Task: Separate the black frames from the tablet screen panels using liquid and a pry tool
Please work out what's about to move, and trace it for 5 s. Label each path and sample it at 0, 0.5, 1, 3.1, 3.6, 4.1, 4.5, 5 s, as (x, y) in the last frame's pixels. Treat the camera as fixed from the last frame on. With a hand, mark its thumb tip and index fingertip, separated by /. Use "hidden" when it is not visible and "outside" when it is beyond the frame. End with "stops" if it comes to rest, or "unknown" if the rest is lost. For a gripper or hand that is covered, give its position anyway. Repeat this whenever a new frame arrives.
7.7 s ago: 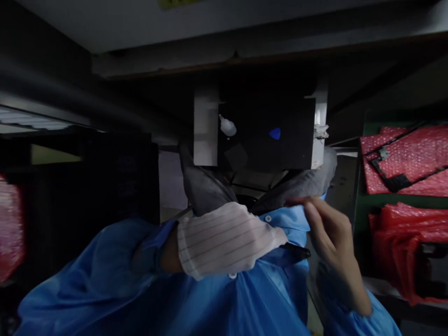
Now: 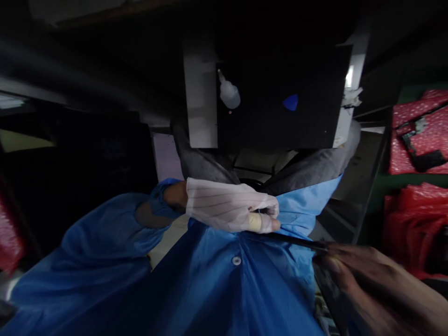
black tablet screen panel with frame: (283, 239) (268, 231) (234, 217) (242, 208) (241, 206) stops
translucent squeeze bottle: (229, 93) (229, 93) (229, 93) hidden hidden hidden (311, 228) (301, 226)
left hand: (257, 220)/(265, 236) (286, 214)/(271, 208) (243, 174)/(232, 193) (253, 166)/(232, 183) (250, 163)/(229, 183) (251, 163)/(228, 182) (247, 164)/(228, 183) (245, 163)/(226, 182)

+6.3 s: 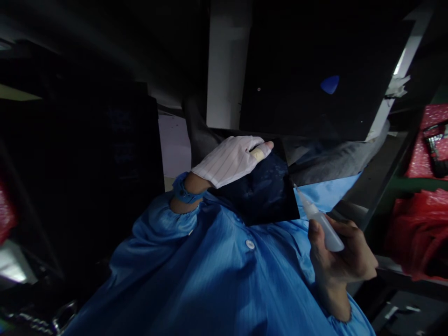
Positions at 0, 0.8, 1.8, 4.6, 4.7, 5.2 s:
black tablet screen panel with frame: (259, 188) (255, 185) (254, 188) (332, 259) stops
translucent squeeze bottle: (321, 225) (321, 243) (373, 235) (366, 106) stops
left hand: (267, 144)/(249, 160) (262, 140)/(240, 152) (262, 152)/(248, 159) unknown
right hand: (309, 217)/(319, 224) (310, 235)/(316, 243) (369, 234)/(370, 239) (376, 277)/(374, 287) unknown

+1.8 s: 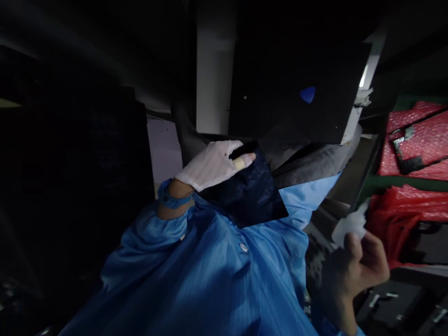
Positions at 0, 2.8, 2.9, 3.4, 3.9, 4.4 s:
black tablet screen panel with frame: (244, 189) (315, 252) (315, 252) (317, 252) (303, 242) (317, 243)
translucent squeeze bottle: (349, 228) (338, 114) stops
right hand: (346, 227)/(348, 232) (353, 266)/(351, 275) unknown

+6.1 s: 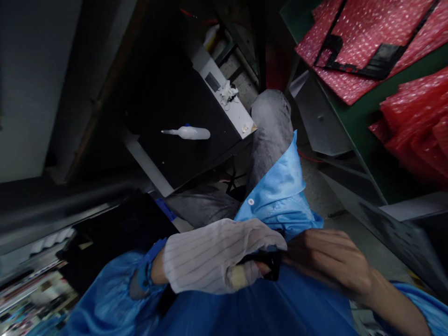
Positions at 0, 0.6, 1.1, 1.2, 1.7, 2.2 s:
black tablet screen panel with frame: (234, 261) (236, 266) (237, 261) (238, 259) (237, 251) (239, 247)
left hand: (274, 273)/(281, 260) (272, 272)/(287, 261) (269, 258)/(272, 274) (269, 258)/(274, 276) (269, 252)/(270, 265) (272, 254)/(269, 265)

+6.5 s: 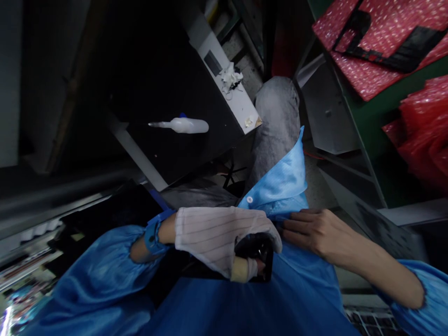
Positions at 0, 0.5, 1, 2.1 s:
black tablet screen panel with frame: (231, 254) (231, 245) (231, 241) (177, 228)
right hand: (285, 234)/(284, 240) (280, 228)/(284, 236) (281, 227)/(284, 233) (189, 138)/(178, 105)

